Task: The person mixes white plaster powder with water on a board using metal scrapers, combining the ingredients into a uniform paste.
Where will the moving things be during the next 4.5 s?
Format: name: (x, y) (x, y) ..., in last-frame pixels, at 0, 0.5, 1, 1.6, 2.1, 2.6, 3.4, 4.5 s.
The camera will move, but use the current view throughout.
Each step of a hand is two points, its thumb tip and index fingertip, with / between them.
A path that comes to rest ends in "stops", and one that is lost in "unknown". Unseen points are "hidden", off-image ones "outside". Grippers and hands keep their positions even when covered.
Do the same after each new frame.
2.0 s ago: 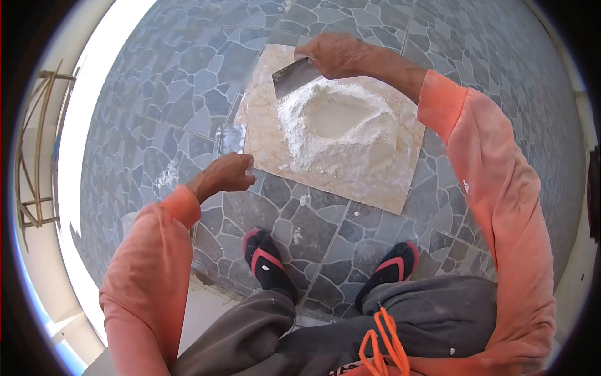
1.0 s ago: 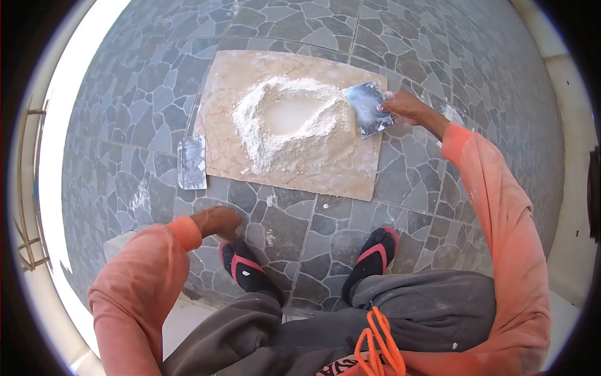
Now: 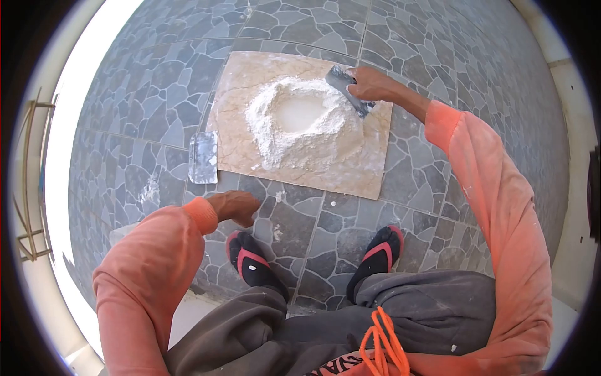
rectangular metal scraper: (348, 91) (326, 84) (371, 83) (331, 77) (309, 71) (288, 75) (373, 90) (338, 170)
left hand: (247, 220)/(248, 213) (248, 219)/(247, 214) (244, 220)/(244, 212) (242, 231)/(239, 223) (245, 229)/(242, 220) (241, 233)/(239, 224) stops
right hand: (351, 87)/(349, 79) (334, 81)/(330, 70) (377, 76)/(377, 72) (332, 68)/(335, 64) (312, 67)/(310, 58) (294, 72)/(286, 61) (382, 80)/(381, 83) (350, 170)/(343, 172)

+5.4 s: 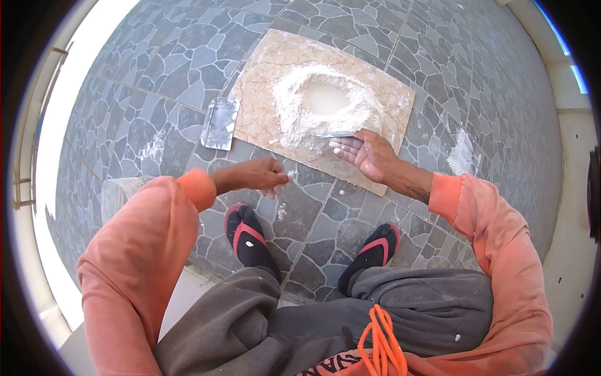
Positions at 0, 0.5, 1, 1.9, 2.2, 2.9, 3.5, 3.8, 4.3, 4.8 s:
rectangular metal scraper: (340, 134) (331, 129) (311, 122) (329, 67) (319, 73) (270, 105) (292, 74) (229, 117) (247, 129) (253, 116)
left hand: (289, 179)/(279, 187) (310, 127)/(313, 150) (288, 116)/(288, 129) (323, 36)/(311, 63) (332, 57)/(316, 73) (260, 107)/(251, 110) (283, 60)/(280, 51) (221, 101)/(225, 97) (236, 125)/(238, 125) (242, 114)/(246, 110)
right hand: (354, 129)/(341, 131) (346, 126)/(332, 128) (333, 137)/(321, 148) (343, 91)/(348, 89) (333, 93)/(341, 85) (365, 105)/(373, 106) (339, 64)/(337, 31) (374, 146)/(368, 125) (356, 291)/(348, 277) (349, 304)/(339, 290)

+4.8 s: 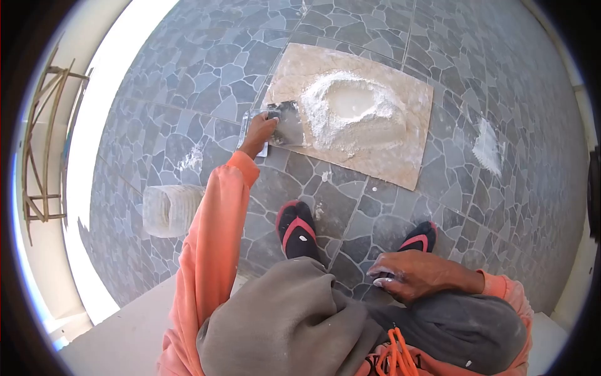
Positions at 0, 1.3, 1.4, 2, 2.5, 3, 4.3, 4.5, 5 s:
rectangular metal scraper: (285, 123) (305, 102) (308, 100) (316, 89) (286, 90) (299, 85) (321, 97) (310, 94) (284, 124)
left hand: (274, 123)/(278, 119) (300, 94)/(295, 92) (305, 91)/(300, 88) (315, 80)/(310, 76) (285, 84)/(285, 76) (297, 75)/(297, 66) (322, 88)/(313, 79) (306, 84)/(298, 78) (277, 118)/(277, 112)

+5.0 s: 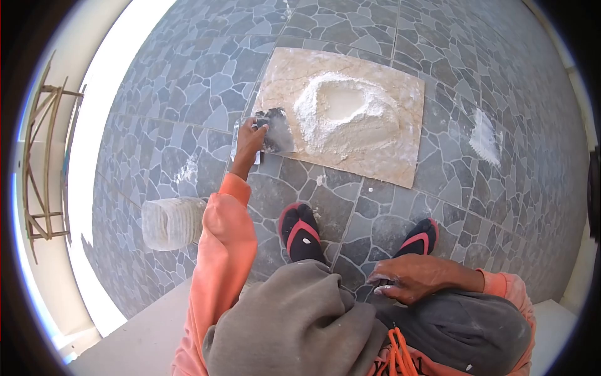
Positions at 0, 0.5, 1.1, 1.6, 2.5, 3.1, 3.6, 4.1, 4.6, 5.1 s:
rectangular metal scraper: (274, 131) (283, 110) (298, 126) (318, 125) (292, 161) (313, 153) (313, 145) (324, 140) (313, 128) (323, 125)
left hand: (266, 125)/(267, 119) (273, 102)/(274, 94) (288, 119)/(284, 114) (312, 113)/(304, 110) (282, 159)/(271, 157) (304, 152)/(292, 151) (304, 143)/(294, 141) (316, 135)/(305, 131) (306, 121)/(299, 118) (319, 116)/(319, 116)

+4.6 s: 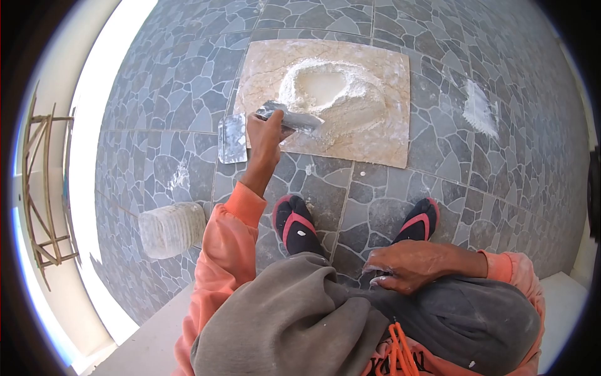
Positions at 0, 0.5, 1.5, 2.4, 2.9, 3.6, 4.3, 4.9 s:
rectangular metal scraper: (292, 118) (301, 113) (295, 103) (300, 98) (324, 163) (315, 148) (295, 133) (292, 116)
left hand: (283, 111)/(277, 110) (295, 104)/(296, 105) (294, 89)/(289, 88) (295, 87)/(293, 98) (314, 170)/(305, 165) (307, 158)/(296, 154) (282, 136)/(274, 130) (280, 108)/(274, 107)
right hand: (382, 283)/(374, 273) (381, 284)/(374, 273) (347, 147)/(327, 117) (320, 117)/(321, 107) (349, 181)/(346, 174) (346, 193)/(342, 185) (343, 217)/(338, 209) (343, 220)/(338, 211)

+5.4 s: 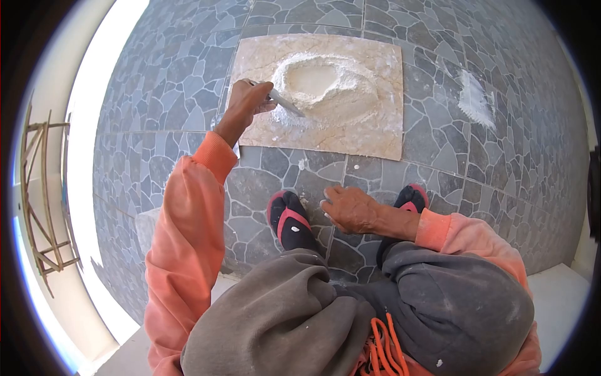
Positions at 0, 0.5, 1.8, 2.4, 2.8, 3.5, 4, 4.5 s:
rectangular metal scraper: (280, 100) (285, 95) (313, 122) (331, 153) (322, 139) (310, 123) (304, 112) (291, 101)
left hand: (271, 86)/(268, 92) (280, 77)/(274, 84) (310, 137)/(299, 136) (323, 166)/(317, 167) (313, 147)/(306, 148) (294, 128)/(291, 130) (283, 115)/(286, 118) (266, 98)/(271, 101)
right hand: (336, 217)/(331, 207) (333, 212)/(330, 203) (331, 133)/(322, 140) (341, 159)/(337, 161) (335, 144)/(334, 146) (328, 128)/(327, 127) (323, 115)/(319, 118) (312, 104)/(303, 107)

